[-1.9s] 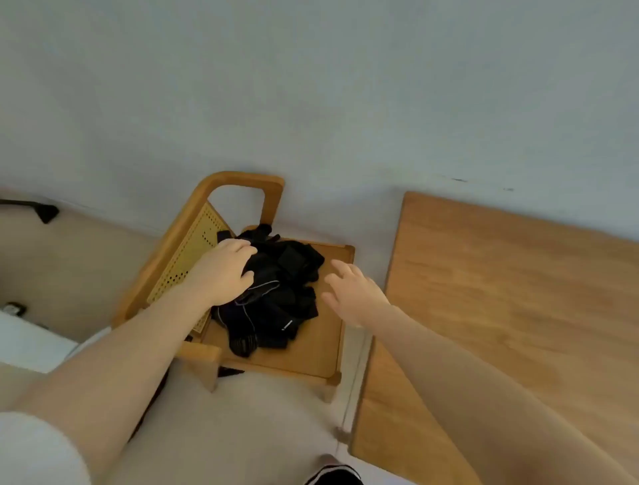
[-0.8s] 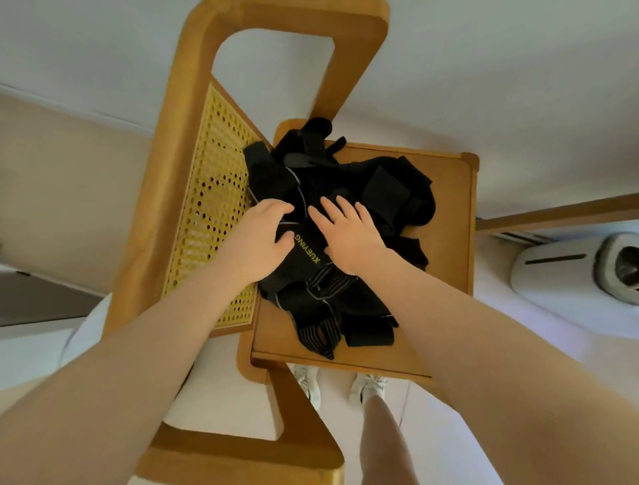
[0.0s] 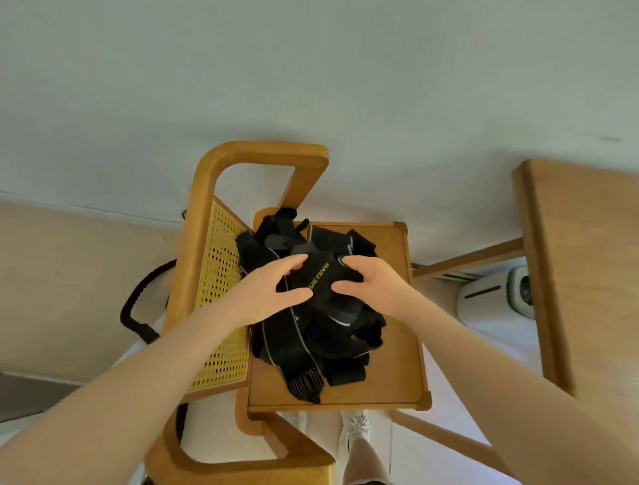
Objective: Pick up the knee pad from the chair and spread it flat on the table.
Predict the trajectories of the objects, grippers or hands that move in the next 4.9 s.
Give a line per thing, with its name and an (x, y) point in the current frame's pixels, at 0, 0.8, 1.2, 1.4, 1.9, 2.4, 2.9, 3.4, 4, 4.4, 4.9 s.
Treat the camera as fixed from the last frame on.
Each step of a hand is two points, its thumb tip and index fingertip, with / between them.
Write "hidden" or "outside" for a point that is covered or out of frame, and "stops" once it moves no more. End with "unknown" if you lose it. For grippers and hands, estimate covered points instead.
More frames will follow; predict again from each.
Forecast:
black wrap with yellow XUEYING lettering: (321, 285) (315, 282) (308, 283) (305, 268) (282, 269) (300, 262) (309, 244) (335, 289) (466, 312) outside outside
black wrap with white edging and striped end: hidden hidden hidden (358, 227) (364, 260) (353, 266) (351, 259) stops
left hand: (312, 290)/(309, 247) (311, 240)/(310, 208) (303, 247)/(296, 249) (309, 205)/(309, 224) (276, 204)/(287, 213) (299, 185)/(316, 194) (287, 160)/(295, 172) (305, 243)/(325, 255) (436, 188)/(420, 133) outside outside
right hand: (333, 281)/(328, 264) (348, 233)/(339, 252) (344, 247)/(342, 236) (341, 224)/(348, 207) (372, 245)/(371, 233) (385, 247)/(381, 241) (318, 320)/(309, 302) (351, 256)/(333, 246) (504, 365)/(464, 330) outside outside

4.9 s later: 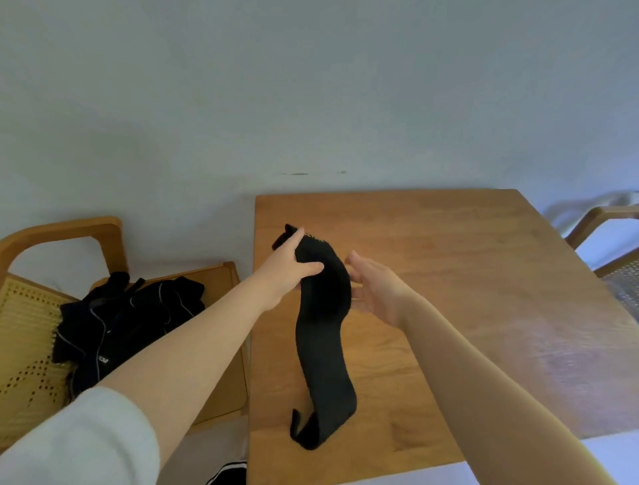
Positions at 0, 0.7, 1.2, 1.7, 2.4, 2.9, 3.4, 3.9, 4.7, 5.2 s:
black wrap with yellow XUEYING lettering: (321, 330) (308, 278) (304, 274) (297, 279) stops
black wrap with white JINCYO logo: hidden hidden hidden hidden (101, 337) (108, 338) (111, 326) (138, 349) (169, 337) (141, 333)
left hand: (326, 262)/(307, 223) (303, 248)/(303, 226) (298, 245)/(307, 230) (213, 288)/(219, 270) (76, 324)/(86, 314) (93, 346)/(105, 324) (96, 344)/(114, 331) (110, 353)/(127, 339) (137, 345)/(145, 351) (116, 326)/(126, 324)
right hand: (342, 255)/(338, 255) (311, 262)/(318, 239) (309, 268)/(308, 255) (245, 292)/(237, 285) (137, 330)/(143, 333) (117, 325)/(130, 311) (133, 306)/(129, 298) (154, 344)/(186, 333) (173, 334)/(186, 324) (156, 336)/(162, 327)

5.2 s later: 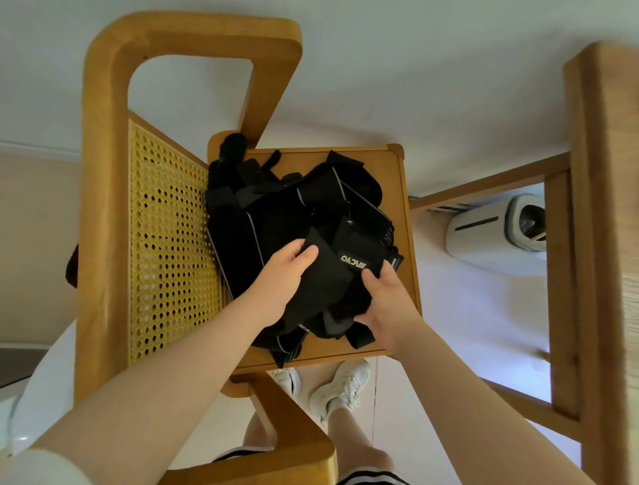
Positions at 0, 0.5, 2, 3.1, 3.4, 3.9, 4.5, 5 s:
black wrap with white JINCYO logo: (351, 265) (362, 262) outside outside outside outside outside outside
left hand: (317, 248)/(325, 245) (325, 277)/(329, 264) (430, 85)/(449, 149) outside outside outside outside outside
right hand: (363, 268)/(362, 253) (381, 276)/(373, 265) outside/(604, 260) outside outside outside outside outside

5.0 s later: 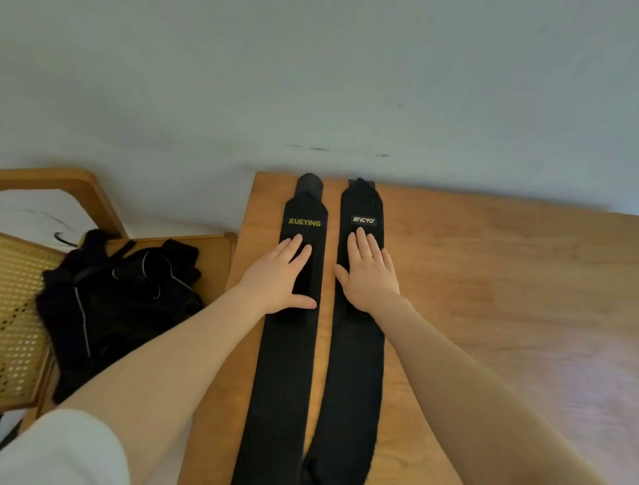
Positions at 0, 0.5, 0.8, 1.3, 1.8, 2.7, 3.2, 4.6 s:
black wrap with MANUEKLEAR label: (176, 319) (176, 319) (176, 319) (176, 319) (148, 325) (118, 264) (106, 254) outside
left hand: (318, 297)/(310, 239) (159, 284)/(160, 248) (37, 314)/(38, 284) (73, 325)/(82, 301) (82, 332)/(104, 304) outside outside outside
right hand: (338, 261)/(353, 230) (184, 281)/(196, 242) (105, 305)/(123, 279) (154, 326)/(171, 298) (91, 332)/(85, 321) (80, 243)/(97, 229) outside/(22, 277) outside

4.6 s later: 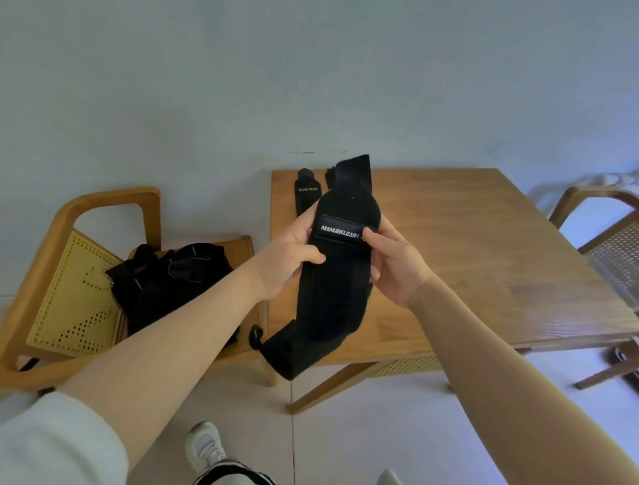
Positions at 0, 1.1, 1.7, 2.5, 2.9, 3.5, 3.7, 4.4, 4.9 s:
black wrap with MANUEKLEAR label: (334, 280) (406, 239) (446, 210) (403, 222) (397, 224) (420, 223) (422, 228) (427, 223) (410, 192)
left hand: (329, 255)/(344, 200) (417, 217)/(437, 216) (451, 182)/(453, 182) (392, 207)/(391, 197) (391, 200)/(392, 186) (405, 221)/(416, 218) (397, 206)/(382, 201) (391, 241)/(388, 214) (389, 197)/(394, 214)
right hand: (358, 229)/(345, 206) (442, 213)/(458, 194) (475, 176)/(465, 176) (428, 236)/(409, 231) (423, 229)/(411, 229) (421, 189)/(412, 189) (445, 199)/(432, 192) (445, 188)/(441, 176) (436, 157)/(435, 142)

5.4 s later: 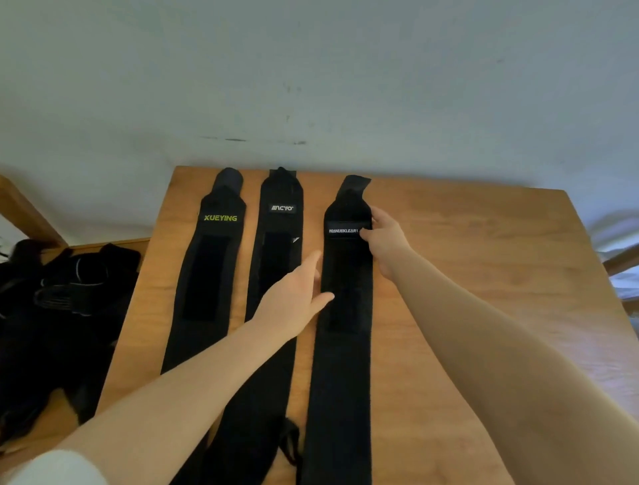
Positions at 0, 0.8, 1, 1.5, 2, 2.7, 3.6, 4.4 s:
black wrap with MANUEKLEAR label: (343, 330) (340, 333) (339, 329) (340, 367) (311, 358) stops
black wrap with white edging and striped end: (72, 290) (72, 290) (72, 290) (72, 290) (72, 290) (72, 290) (68, 286) outside
left hand: (334, 290)/(324, 244) (351, 334)/(357, 296) (350, 363)/(352, 335) (340, 449)/(329, 352) (151, 380)/(162, 331) outside (47, 343)/(72, 319) outside
right hand: (363, 231)/(353, 208) (375, 338)/(374, 362) (358, 378)/(355, 385) (356, 469)/(368, 479) (194, 433)/(193, 423) (12, 337)/(7, 339) (80, 277)/(90, 269) outside

